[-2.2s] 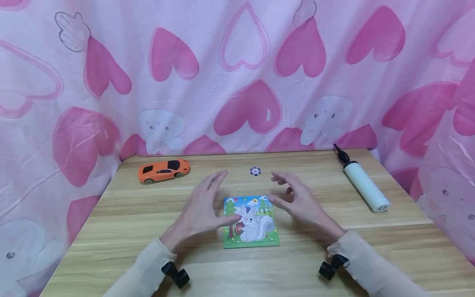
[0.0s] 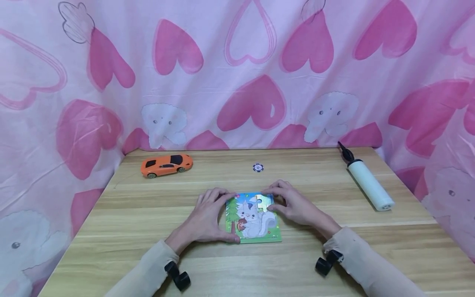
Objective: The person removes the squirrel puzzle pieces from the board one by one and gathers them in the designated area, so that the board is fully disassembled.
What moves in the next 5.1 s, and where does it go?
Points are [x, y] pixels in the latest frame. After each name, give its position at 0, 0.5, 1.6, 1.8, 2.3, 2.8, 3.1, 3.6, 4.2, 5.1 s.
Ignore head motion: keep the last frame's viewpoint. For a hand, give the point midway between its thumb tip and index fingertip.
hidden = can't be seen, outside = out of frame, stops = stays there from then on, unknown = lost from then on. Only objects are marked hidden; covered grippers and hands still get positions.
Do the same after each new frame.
puzzle piece with green tree and sky: [265, 200] [267, 195] [322, 170] [327, 173] [329, 189] [327, 194] stops
right hand: [265, 202] [269, 195] [324, 169] [330, 174] [332, 188] [331, 193] [331, 194] [331, 192] [321, 179] [273, 196]

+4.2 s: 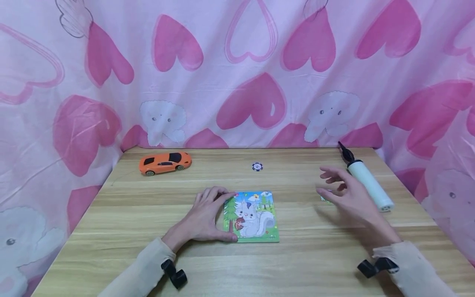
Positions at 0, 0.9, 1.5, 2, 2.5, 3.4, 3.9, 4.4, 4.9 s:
puzzle piece with white squirrel tail: [264, 215] [264, 215] [264, 215] [266, 216] [265, 216] [265, 215] [264, 213] [271, 203] [289, 192]
right hand: [321, 179] [272, 196] [263, 214] [261, 217] [260, 217] [263, 216] [263, 214] [272, 204] [289, 192]

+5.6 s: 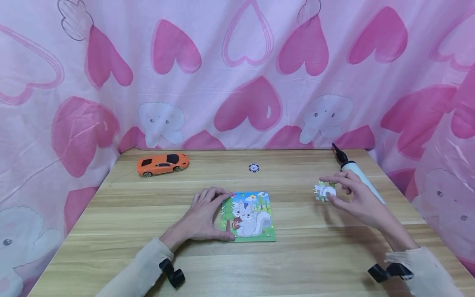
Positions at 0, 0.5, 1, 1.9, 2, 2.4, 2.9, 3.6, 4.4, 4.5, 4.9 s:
puzzle piece with white squirrel tail: [325, 191] [331, 210] [330, 217] stops
right hand: [327, 191] [333, 209] [331, 219] [330, 219] [330, 219] [326, 208] [296, 191] [265, 216] [261, 228] stops

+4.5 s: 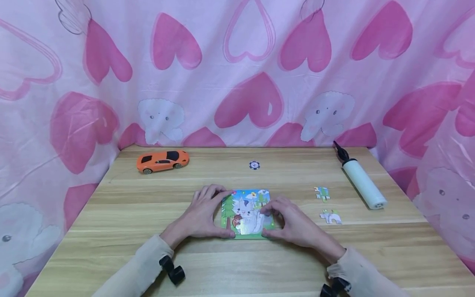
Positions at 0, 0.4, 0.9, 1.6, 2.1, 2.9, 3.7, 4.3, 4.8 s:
puzzle piece with grass and white fur: [263, 224] [264, 224] [264, 223] [264, 223] [264, 224] [264, 218] [274, 205] [299, 186] [329, 193]
right hand: [262, 226] [262, 226] [262, 225] [262, 225] [261, 226] [262, 222] [274, 206] [299, 186] [331, 194]

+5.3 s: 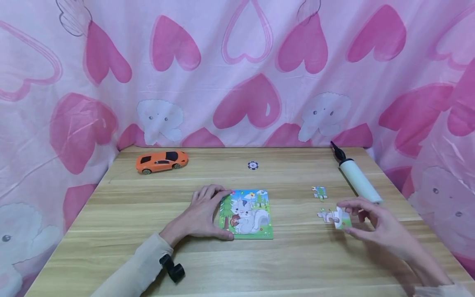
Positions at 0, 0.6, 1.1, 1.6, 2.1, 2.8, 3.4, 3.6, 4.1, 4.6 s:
puzzle piece with grass and white fur: [343, 218] [339, 236] stops
right hand: [344, 220] [339, 237] [339, 238] [342, 232] [332, 196] [277, 170] [254, 183] [251, 189] [249, 196] [248, 199]

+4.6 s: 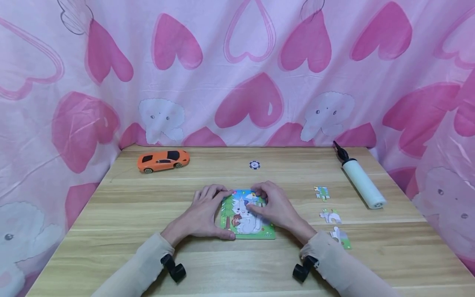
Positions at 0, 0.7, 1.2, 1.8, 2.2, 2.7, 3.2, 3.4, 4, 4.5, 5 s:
puzzle piece with blue sky: [246, 196] [247, 196] [247, 196] [250, 191] [261, 178] [284, 164] [300, 169] [301, 175] [298, 188] stops
right hand: [249, 199] [248, 200] [248, 199] [252, 193] [264, 179] [288, 164] [305, 169] [306, 175] [301, 189] stops

